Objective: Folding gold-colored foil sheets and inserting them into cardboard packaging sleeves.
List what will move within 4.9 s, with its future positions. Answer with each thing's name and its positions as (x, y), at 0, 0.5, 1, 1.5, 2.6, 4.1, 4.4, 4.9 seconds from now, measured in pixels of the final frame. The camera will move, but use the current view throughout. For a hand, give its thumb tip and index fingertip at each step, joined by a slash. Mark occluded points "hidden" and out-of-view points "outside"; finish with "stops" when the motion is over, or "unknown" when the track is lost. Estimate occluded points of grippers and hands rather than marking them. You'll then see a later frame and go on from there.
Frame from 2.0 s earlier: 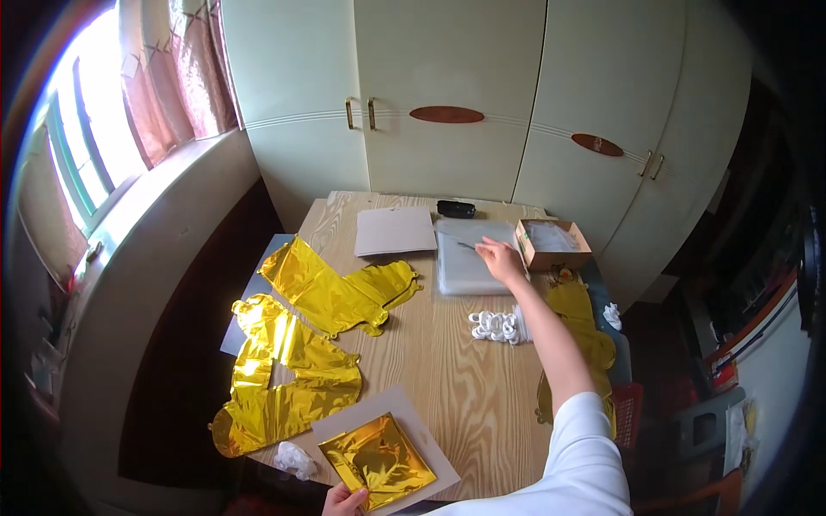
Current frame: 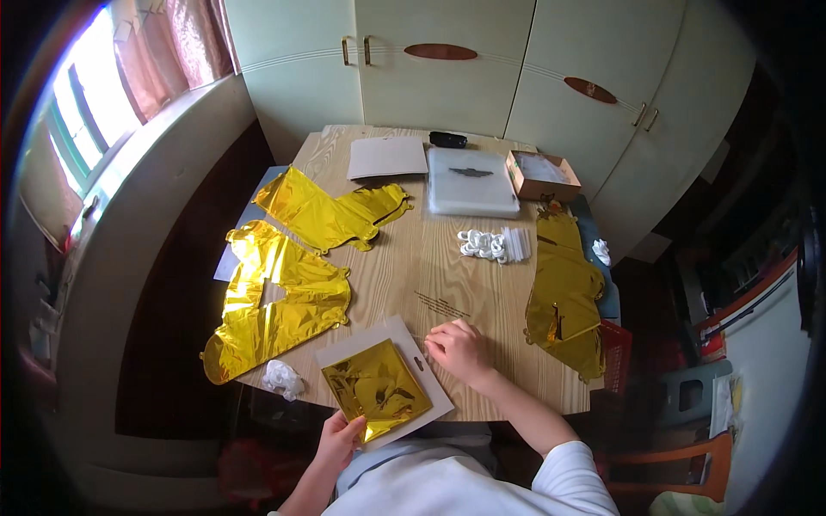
folded gold foil on cardboard backing: (378, 387) (386, 382) (386, 384) (390, 387) (409, 395) (423, 384) (425, 378) (427, 378)
clear plastic bag with warning text: (445, 313) (452, 316) (451, 323) (442, 334) (440, 343) (433, 358) (431, 363) (429, 369)
left hand: (364, 417)/(366, 410) (371, 412)/(372, 409) (375, 417)/(378, 410) (394, 423)/(396, 414) (403, 429)/(415, 435) (410, 418)/(421, 424) (412, 412)/(423, 417) (414, 432)/(424, 431)
right hand: (429, 343)/(432, 340) (434, 348)/(435, 347) (432, 357)/(434, 354) (424, 368)/(428, 365) (418, 370)/(417, 368) (424, 389)/(426, 390) (424, 398)/(425, 397) (424, 419)/(417, 401)

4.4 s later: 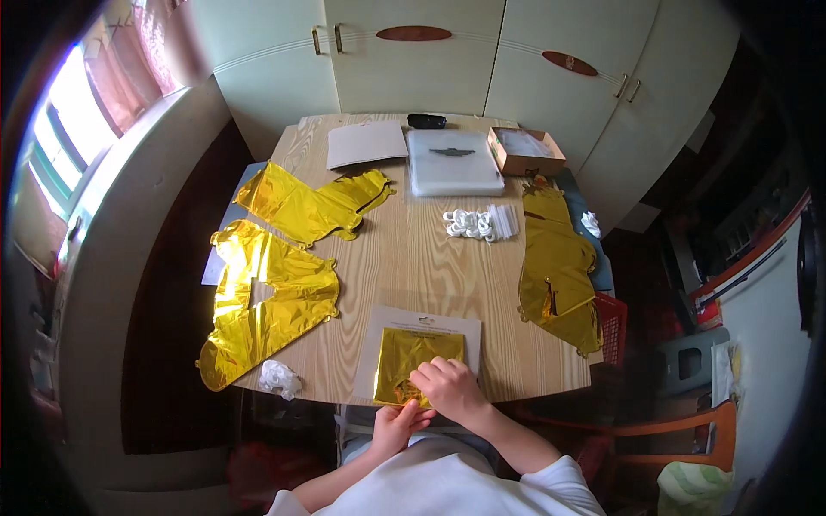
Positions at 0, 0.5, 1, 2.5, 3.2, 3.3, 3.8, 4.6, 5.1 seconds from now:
folded gold foil on cardboard backing: (421, 364) (423, 363) (423, 357) (423, 340) (423, 327) (426, 324) (425, 330) (415, 330) (414, 333)
clear plastic bag with warning text: (426, 348) (424, 354) (424, 350) (423, 337) (426, 330) (428, 326) (427, 330) (414, 329) (414, 332)
left hand: (411, 400)/(423, 403) (415, 420)/(425, 417) (413, 421)/(426, 406) (390, 383)/(395, 369) (379, 358)/(385, 336) (377, 352)/(383, 330) (379, 347)/(379, 339) (378, 364)/(383, 344) (398, 367)/(398, 346)
right hand: (422, 384)/(423, 384) (424, 405)/(415, 388) (422, 397)/(418, 378) (451, 379)/(443, 368) (453, 312)/(452, 306) (470, 255)/(471, 257) (469, 216)/(472, 216) (458, 359)/(458, 353) (520, 228)/(520, 227)

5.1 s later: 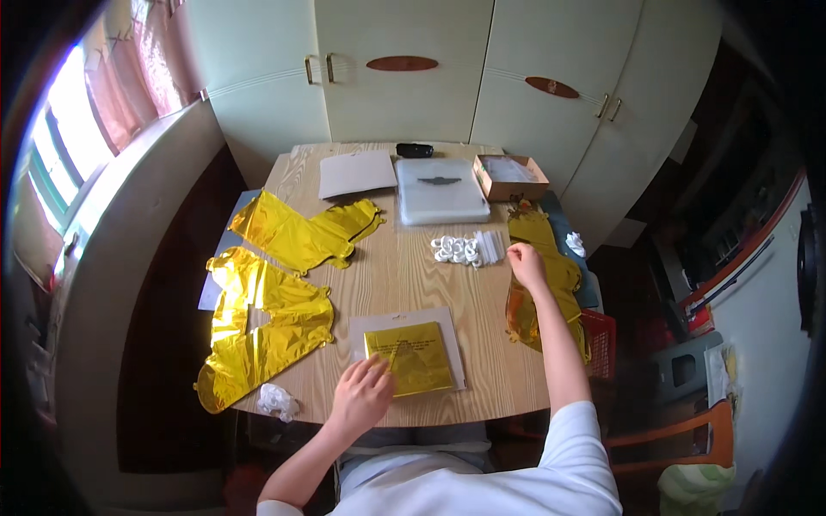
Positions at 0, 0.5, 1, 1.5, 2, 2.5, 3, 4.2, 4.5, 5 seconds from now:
translucent plastic straw: hidden (501, 240) (470, 365) (465, 394) (467, 387) (462, 373) (459, 362) stops
left hand: (393, 389)/(392, 369) (424, 394)/(432, 364) (423, 396)/(427, 360) (424, 392)/(429, 363) (425, 392)/(429, 362) (425, 400)/(432, 368) (420, 404)/(424, 384) (401, 412)/(410, 396) (375, 414)/(376, 393) (369, 416)/(379, 383)
right hand: (507, 253)/(507, 251) (505, 245)/(510, 243) (477, 375)/(471, 371) (460, 413)/(458, 410) (457, 410)/(456, 405) (458, 395)/(457, 380) (457, 390)/(455, 381) (457, 393)/(455, 381) (458, 396)/(456, 381) (393, 422)/(392, 413)

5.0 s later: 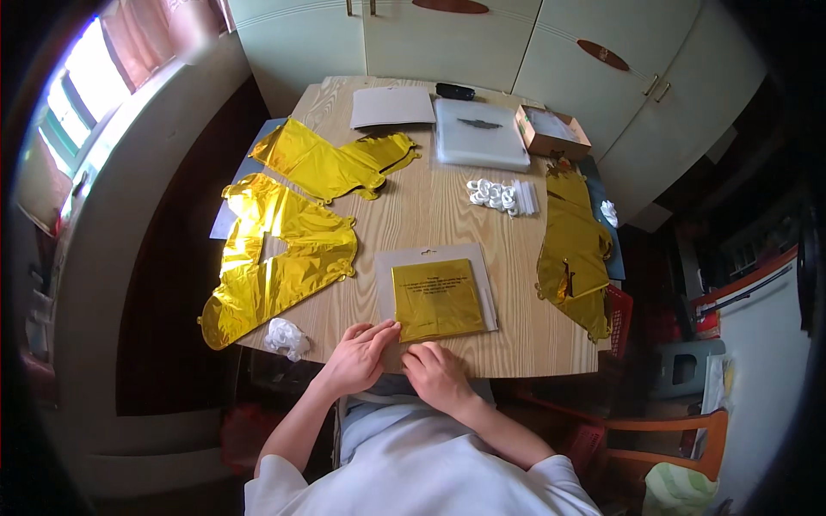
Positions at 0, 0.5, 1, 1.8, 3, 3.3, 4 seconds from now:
folded gold foil on cardboard backing: (436, 297) (437, 297) (438, 299) (437, 310) (434, 321) stops
clear plastic bag with warning text: (436, 297) (437, 297) (438, 299) (437, 308) (434, 318) stops
thin adhesive liner strip: hidden hidden (472, 350) hidden (550, 356) stops
left hand: (382, 362)/(396, 327) (383, 365)/(398, 329) (389, 375)/(400, 333) (391, 375)/(400, 350) (387, 360)/(383, 358) (388, 357)/(382, 357) (445, 385)/(451, 355)
right hand: (407, 370)/(407, 360) (398, 361)/(398, 357) (512, 345)/(509, 352) (479, 380)/(477, 346) (482, 357)/(492, 360) (480, 355)/(491, 357) (475, 357)/(471, 347)

